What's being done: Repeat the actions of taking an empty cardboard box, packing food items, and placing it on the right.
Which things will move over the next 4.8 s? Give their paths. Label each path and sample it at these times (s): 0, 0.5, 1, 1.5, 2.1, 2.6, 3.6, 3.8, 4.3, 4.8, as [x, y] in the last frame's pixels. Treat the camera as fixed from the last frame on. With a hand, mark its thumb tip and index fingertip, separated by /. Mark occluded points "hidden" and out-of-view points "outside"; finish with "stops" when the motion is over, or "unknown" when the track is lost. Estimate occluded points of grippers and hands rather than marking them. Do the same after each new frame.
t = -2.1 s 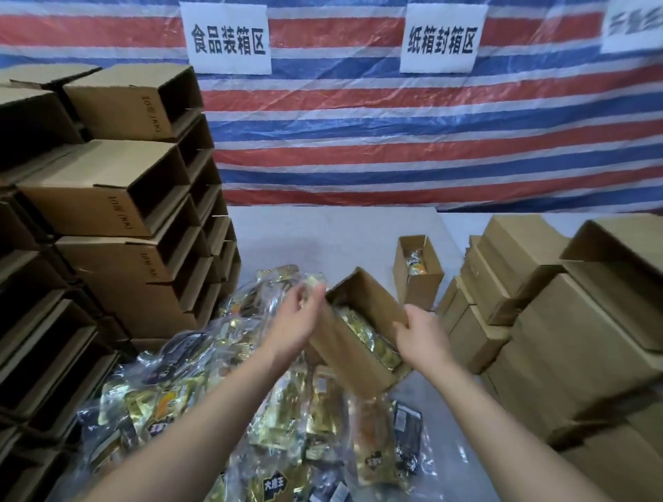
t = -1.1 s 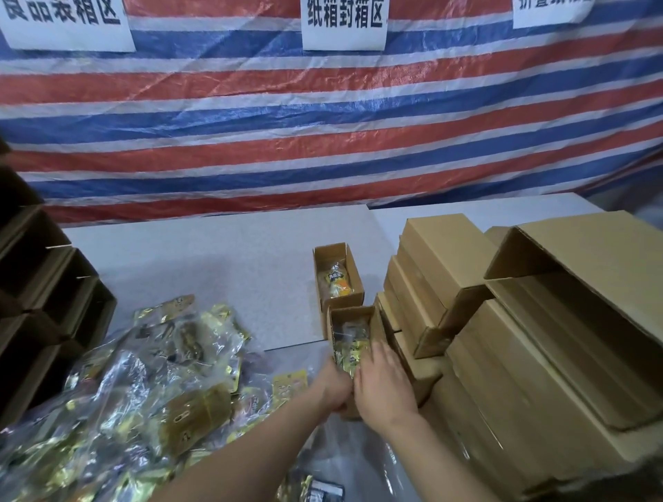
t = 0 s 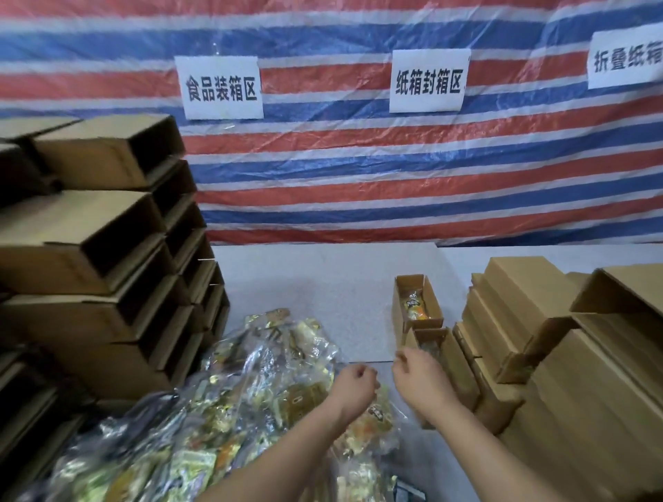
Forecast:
small open cardboard box: [16, 174] [16, 174] [7, 197] [5, 173] [190, 173] [285, 413] outside outside outside [224, 499]
left hand: [370, 370]/[379, 380] [191, 312]/[204, 332] outside outside outside [192, 398]/[197, 371] [218, 449]/[223, 454] [179, 437]/[199, 446] outside/[165, 450] [156, 462]/[148, 437]
right hand: [398, 361]/[395, 367] [224, 303]/[215, 299] outside/[18, 144] outside [51, 89]/[52, 79] [272, 399]/[277, 408] [299, 461]/[306, 469] [275, 456]/[281, 462] [269, 459]/[277, 461] [271, 446]/[277, 456]

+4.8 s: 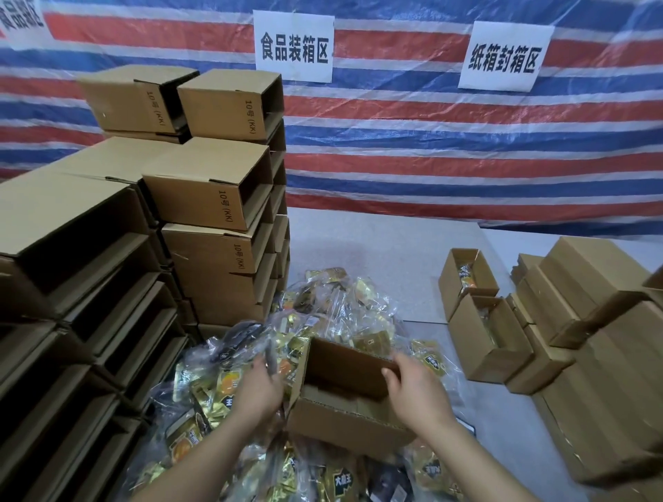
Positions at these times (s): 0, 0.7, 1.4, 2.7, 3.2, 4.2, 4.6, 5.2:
small open cardboard box: [348, 398] [317, 409] [319, 411] [310, 414] [308, 414] [311, 417] stops
clear bag of gold snack packets: [271, 388] [239, 343] [317, 257] [295, 409] [293, 417] [312, 421] stops
clear bag of gold snack packets: [226, 385] [226, 385] [226, 385] [226, 385] [226, 385] [226, 385] [232, 381] [295, 286]
left hand: [275, 372]/[262, 353] [230, 327]/[229, 314] [307, 243]/[318, 232] [278, 361]/[290, 367] [279, 364]/[291, 367] [254, 396]/[221, 372] [239, 374]/[216, 361] [287, 288]/[284, 262]
right hand: [384, 365]/[390, 372] [340, 373]/[353, 345] [301, 245]/[303, 250] [304, 434]/[305, 409] [295, 417]/[310, 429] [314, 364]/[318, 351] [312, 363]/[318, 359] [312, 243]/[278, 279]

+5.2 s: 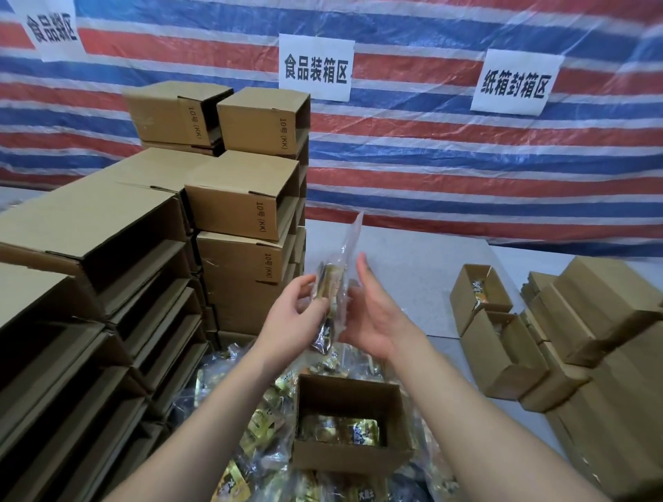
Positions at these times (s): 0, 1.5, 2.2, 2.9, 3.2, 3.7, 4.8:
small open cardboard box: [349, 424] [349, 424] [345, 427] [346, 425] [344, 426] [347, 425] [505, 354]
clear bag of gold snack packets: [331, 295] [398, 296] [335, 415] [330, 422] [321, 425] [338, 427] [491, 355]
left hand: [326, 297]/[320, 272] [395, 300]/[396, 262] [303, 370]/[313, 364] [304, 372]/[318, 371] [303, 374]/[318, 373] [303, 374]/[320, 377] [497, 352]/[463, 340]
right hand: [352, 254]/[313, 288] [387, 275]/[376, 267] [332, 432]/[345, 419] [328, 419]/[337, 422] [312, 417]/[331, 441] [357, 397]/[353, 382] [526, 350]/[522, 360]

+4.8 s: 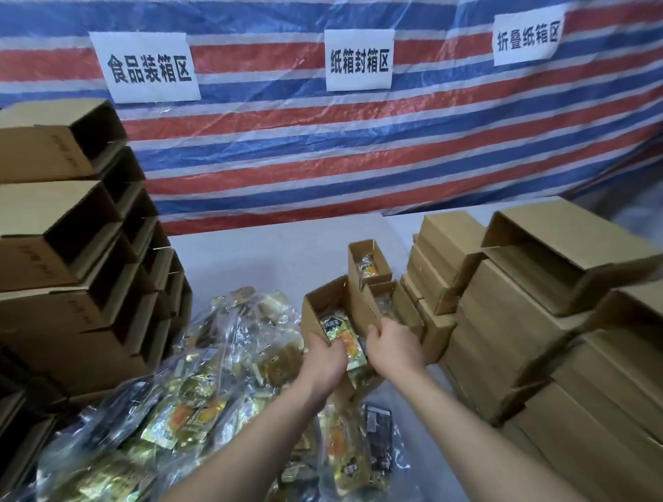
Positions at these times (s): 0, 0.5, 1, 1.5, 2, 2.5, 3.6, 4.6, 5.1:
small open cardboard box: [392, 308] [392, 308] [392, 308] [392, 308] [392, 308] [390, 309] [383, 291] stops
small open cardboard box: [342, 336] [409, 355] [428, 374] [422, 368] [422, 367] [424, 370] [413, 342] [385, 350] [385, 350]
clear bag of gold snack packets: [342, 337] [403, 352] [424, 374] [418, 368] [417, 369] [418, 373] [408, 346] [396, 348] [396, 348]
left hand: [340, 336]/[318, 329] [394, 349]/[381, 341] [414, 371]/[405, 365] [410, 366]/[401, 357] [408, 368]/[399, 358] [395, 316]/[374, 323] [381, 295]/[371, 303] [239, 312]/[243, 329] [43, 259]/[64, 267]
right hand: [373, 323]/[375, 332] [429, 341]/[431, 335] [446, 367]/[448, 362] [438, 368]/[437, 358] [445, 370]/[441, 354] [443, 370]/[443, 349] [428, 334]/[430, 335] [287, 308]/[284, 313] [129, 278]/[121, 288]

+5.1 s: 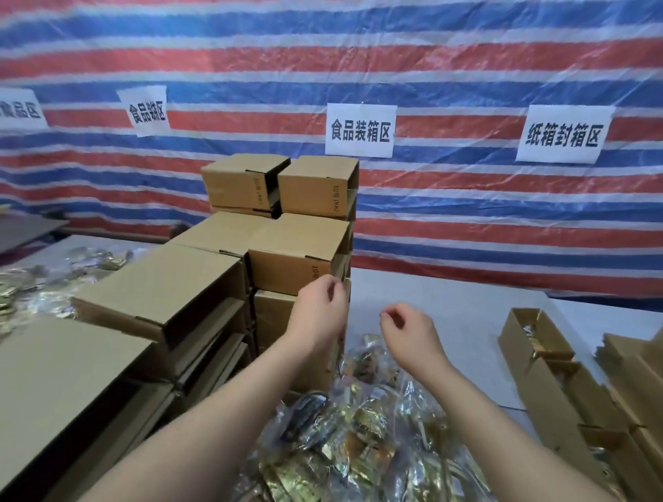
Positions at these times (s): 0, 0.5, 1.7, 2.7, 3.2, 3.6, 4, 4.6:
small open cardboard box: [319, 185] [316, 182] [428, 166] outside outside outside outside outside
left hand: [338, 282]/[347, 291] [345, 180]/[325, 170] [399, 105]/[408, 117] [432, 473]/[429, 472] [398, 469]/[396, 474] [403, 467]/[402, 463] [414, 425]/[415, 434] [460, 416]/[448, 397]
right hand: [384, 313]/[377, 320] [371, 192]/[378, 171] [486, 112]/[477, 93] [473, 492]/[463, 470] [446, 488]/[435, 476] [445, 481]/[437, 466] [449, 487]/[443, 466] [483, 449]/[474, 449]

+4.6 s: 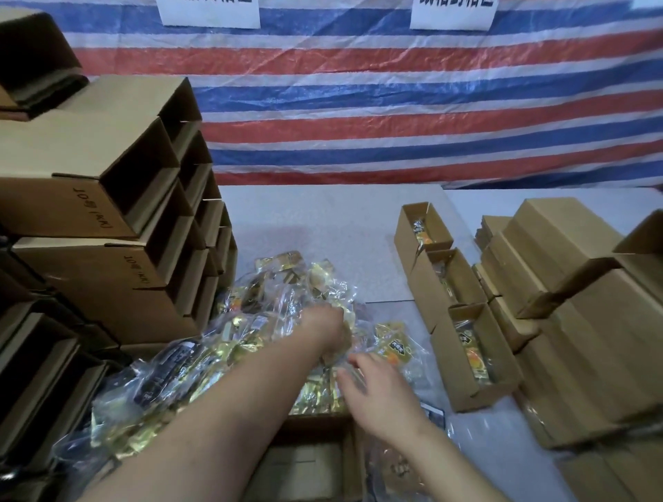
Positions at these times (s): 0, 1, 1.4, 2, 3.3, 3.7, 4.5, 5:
small open cardboard box: [306, 461] [306, 461] [306, 461] [306, 461] [302, 471] [306, 471] [314, 479] [309, 457]
clear bag of brown-gold snack packets: [334, 333] [339, 268] [363, 224] [352, 238] [275, 472] [274, 490] [288, 484] [310, 485]
left hand: [342, 327]/[333, 311] [336, 288]/[339, 271] [359, 257]/[333, 191] [313, 239]/[331, 190] [251, 419]/[263, 429] [249, 419]/[263, 427] [266, 428]/[278, 427] [264, 401]/[273, 416]
right hand: [339, 369]/[341, 364] [342, 256]/[324, 282] [370, 204]/[339, 210] [375, 195]/[324, 205] [274, 496]/[284, 464] [297, 487]/outside [301, 474]/[309, 476] [331, 419]/[329, 381]

